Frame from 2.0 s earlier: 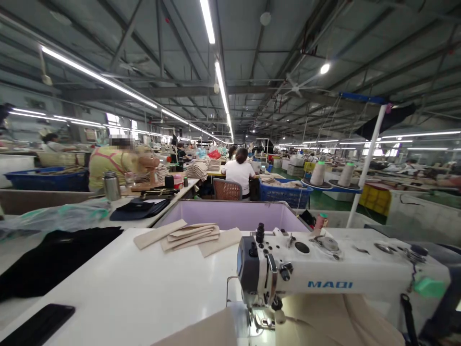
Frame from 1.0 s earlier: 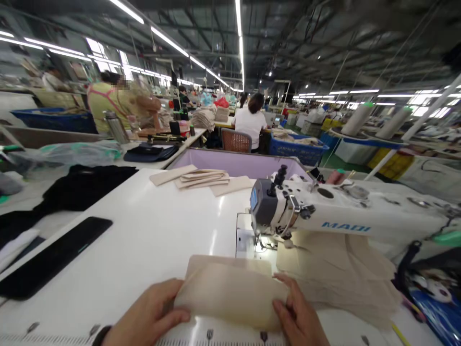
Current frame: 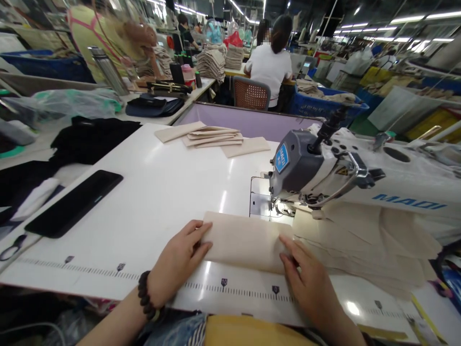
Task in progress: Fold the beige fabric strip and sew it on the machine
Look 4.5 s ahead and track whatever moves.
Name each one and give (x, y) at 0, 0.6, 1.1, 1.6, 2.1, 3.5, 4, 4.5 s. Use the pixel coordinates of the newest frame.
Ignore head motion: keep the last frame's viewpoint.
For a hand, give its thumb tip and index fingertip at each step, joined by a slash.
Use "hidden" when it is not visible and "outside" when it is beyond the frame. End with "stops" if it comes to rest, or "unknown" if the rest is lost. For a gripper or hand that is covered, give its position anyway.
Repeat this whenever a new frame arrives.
left hand: (208, 240)/(213, 226) (205, 235)/(211, 227) (202, 237)/(210, 233) (201, 239)/(208, 235) (203, 241)/(212, 234) (206, 238)/(205, 228) stops
right hand: (285, 255)/(278, 239) (279, 250)/(275, 239) (278, 254)/(274, 240) (278, 256)/(276, 242) (280, 258)/(276, 244) (281, 244)/(273, 237) stops

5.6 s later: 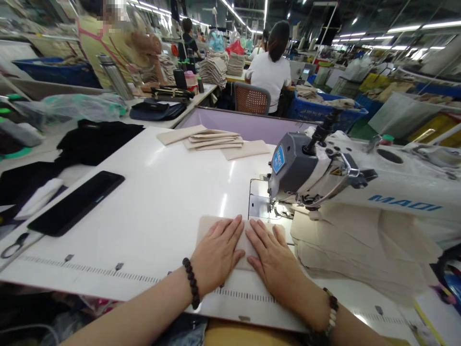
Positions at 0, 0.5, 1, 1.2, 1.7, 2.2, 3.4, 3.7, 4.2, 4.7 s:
beige fabric strip: (243, 242) (226, 228) (238, 230) (249, 222) (258, 209) (259, 205) (258, 204) stops
left hand: (242, 248)/(245, 223) (203, 231)/(214, 216) (233, 232)/(232, 217) (247, 219)/(247, 201) (267, 219)/(265, 204) (268, 214)/(265, 202) (267, 212)/(266, 201) (267, 211)/(266, 201) (270, 235)/(263, 234) (273, 228)/(265, 235)

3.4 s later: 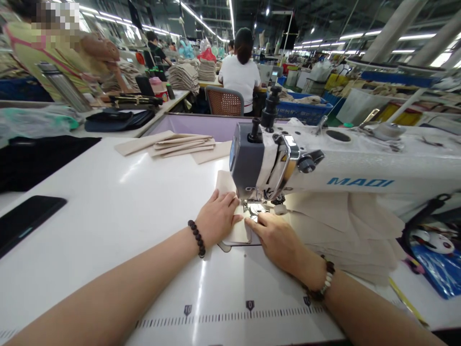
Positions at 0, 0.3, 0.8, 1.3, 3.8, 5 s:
beige fabric strip: (231, 208) (232, 205) (229, 206) (230, 204) (226, 191) (200, 233)
left hand: (242, 215)/(240, 203) (241, 214)/(240, 203) (244, 240)/(237, 241) (246, 233)/(239, 242) (243, 218)/(243, 226) (247, 249)/(247, 251)
right hand: (258, 228)/(246, 223) (258, 227)/(249, 226) (262, 249)/(257, 250) (263, 249)/(253, 245) (261, 230)/(247, 218) (261, 242)/(252, 242)

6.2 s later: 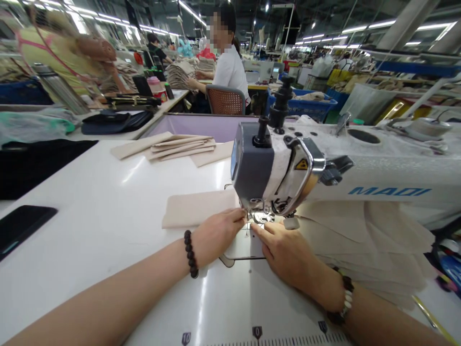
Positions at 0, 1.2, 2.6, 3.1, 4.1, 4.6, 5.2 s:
beige fabric strip: (202, 208) (161, 208) (215, 260) (223, 247) (220, 251) (222, 246) (223, 247)
right hand: (266, 240)/(250, 226) (259, 241)/(245, 228) (242, 276)/(236, 256) (246, 263)/(243, 241) (251, 286)/(244, 274) (269, 273)/(240, 265) (271, 284)/(250, 276)

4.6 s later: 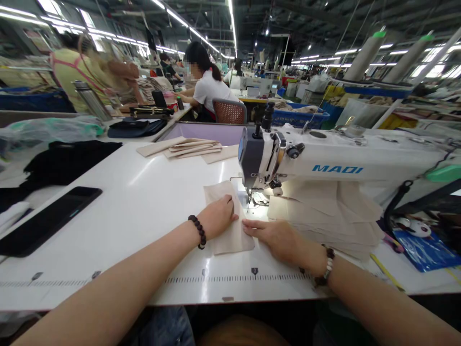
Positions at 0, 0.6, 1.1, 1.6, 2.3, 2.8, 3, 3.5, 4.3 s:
beige fabric strip: (228, 219) (229, 219) (235, 198) (235, 191) (235, 190) (234, 187) (233, 193) (233, 192) (226, 176)
unfolded beige fabric piece: hidden hidden hidden hidden (303, 207) (303, 207) (303, 207) (303, 207) (288, 222)
left hand: (235, 215)/(232, 208) (244, 232)/(236, 203) (250, 223)/(245, 201) (251, 217)/(249, 196) (250, 213)/(247, 196) (249, 214)/(247, 198) (246, 217)/(243, 217) (244, 212)/(244, 216) (245, 206)/(245, 204)
right hand: (263, 236)/(241, 231) (264, 240)/(249, 237) (255, 227)/(252, 224) (253, 226)/(250, 216) (252, 225)/(250, 214) (252, 225)/(249, 215) (253, 227)/(249, 219) (252, 221)/(249, 209) (267, 193)/(267, 208)

